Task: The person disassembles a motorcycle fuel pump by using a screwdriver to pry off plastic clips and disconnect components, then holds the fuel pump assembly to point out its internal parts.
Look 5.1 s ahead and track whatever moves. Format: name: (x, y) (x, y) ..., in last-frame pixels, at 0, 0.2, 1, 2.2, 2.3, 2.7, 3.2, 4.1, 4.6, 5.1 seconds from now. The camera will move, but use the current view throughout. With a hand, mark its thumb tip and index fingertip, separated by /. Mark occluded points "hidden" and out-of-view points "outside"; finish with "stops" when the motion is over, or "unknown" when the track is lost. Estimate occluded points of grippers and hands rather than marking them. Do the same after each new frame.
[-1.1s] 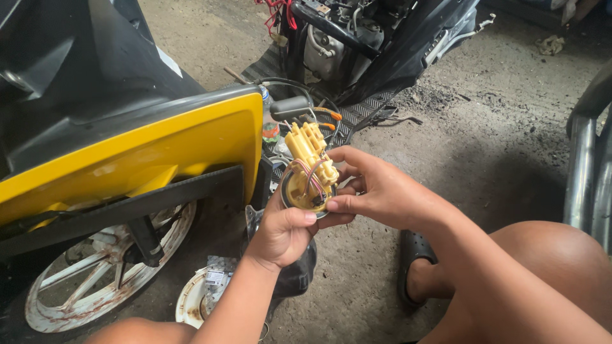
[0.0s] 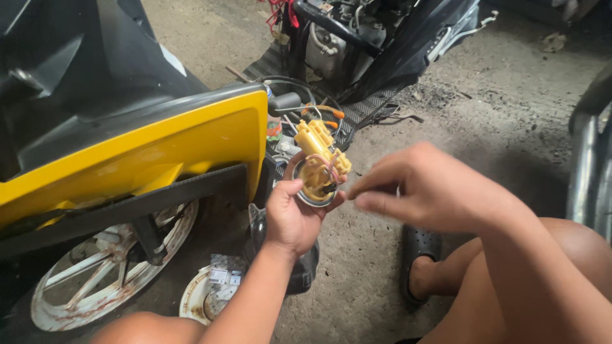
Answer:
yellow fuel pump assembly with float arm: (319, 162) (330, 158) (301, 195) outside outside outside outside outside outside (288, 250)
paintbrush with yellow and green handle: hidden hidden hidden hidden hidden hidden outside outside outside (323, 337)
left hand: (297, 181)/(309, 151) (313, 174)/(320, 141) (312, 233)/(294, 204) outside outside outside outside outside outside (297, 267)/(280, 233)
right hand: (361, 209)/(354, 192) (363, 204)/(367, 191) (316, 252)/(317, 236) outside outside outside outside outside outside (357, 219)/(306, 256)

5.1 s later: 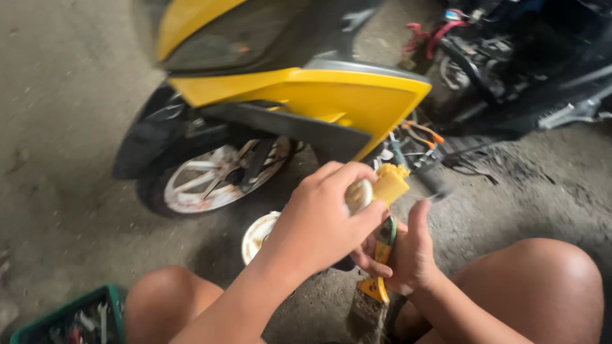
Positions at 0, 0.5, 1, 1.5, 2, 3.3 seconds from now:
yellow fuel pump assembly with float arm: (379, 188) (419, 169) (388, 160) (403, 159) (397, 161) (392, 159)
paintbrush with yellow and green handle: (376, 279) (430, 227) (452, 209) (451, 185) (436, 185) (431, 184)
left hand: (385, 203)/(374, 173) (400, 191)/(423, 147) (371, 157)/(380, 151) (380, 150)/(399, 146) (370, 145)/(395, 150) (363, 143)/(385, 148)
right hand: (426, 200)/(365, 218) (432, 155)/(405, 171) (401, 164)/(397, 177) (412, 188)/(412, 179) (398, 195)/(398, 184) (389, 193)/(387, 180)

